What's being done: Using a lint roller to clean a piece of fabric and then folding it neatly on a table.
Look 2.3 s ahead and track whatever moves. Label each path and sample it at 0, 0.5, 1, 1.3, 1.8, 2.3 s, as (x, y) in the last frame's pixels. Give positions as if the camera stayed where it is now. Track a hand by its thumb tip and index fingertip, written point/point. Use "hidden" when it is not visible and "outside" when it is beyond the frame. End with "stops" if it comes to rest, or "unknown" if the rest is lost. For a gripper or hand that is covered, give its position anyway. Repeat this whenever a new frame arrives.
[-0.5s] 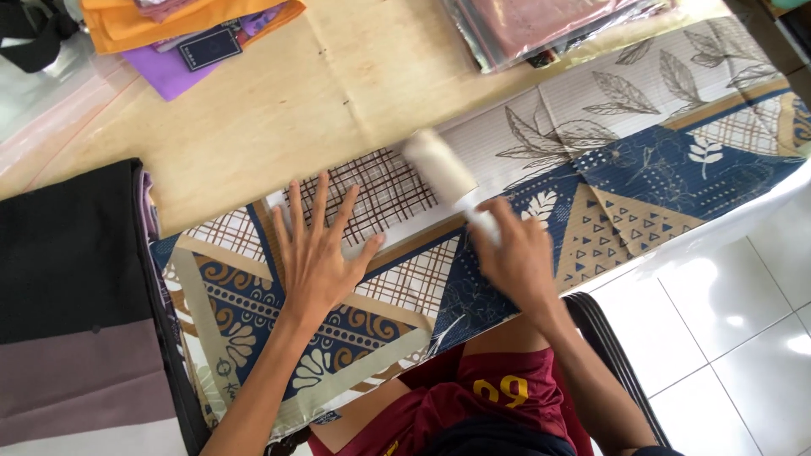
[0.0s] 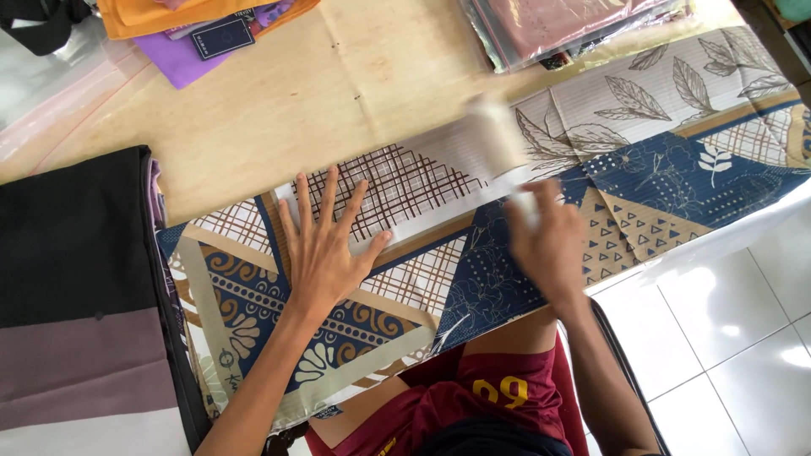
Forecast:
white-handled lint roller: (503, 152) (564, 127) (404, 145) (370, 179) (380, 214) (373, 260)
left hand: (392, 237)/(366, 183) (384, 235)/(360, 179) (289, 228)/(266, 186) (284, 232)/(255, 189) (282, 235)/(247, 191) (282, 236)/(247, 189)
right hand: (507, 207)/(518, 195) (565, 177)/(577, 166) (445, 191)/(441, 161) (417, 191)/(400, 174) (431, 210)/(415, 200) (423, 263)/(404, 247)

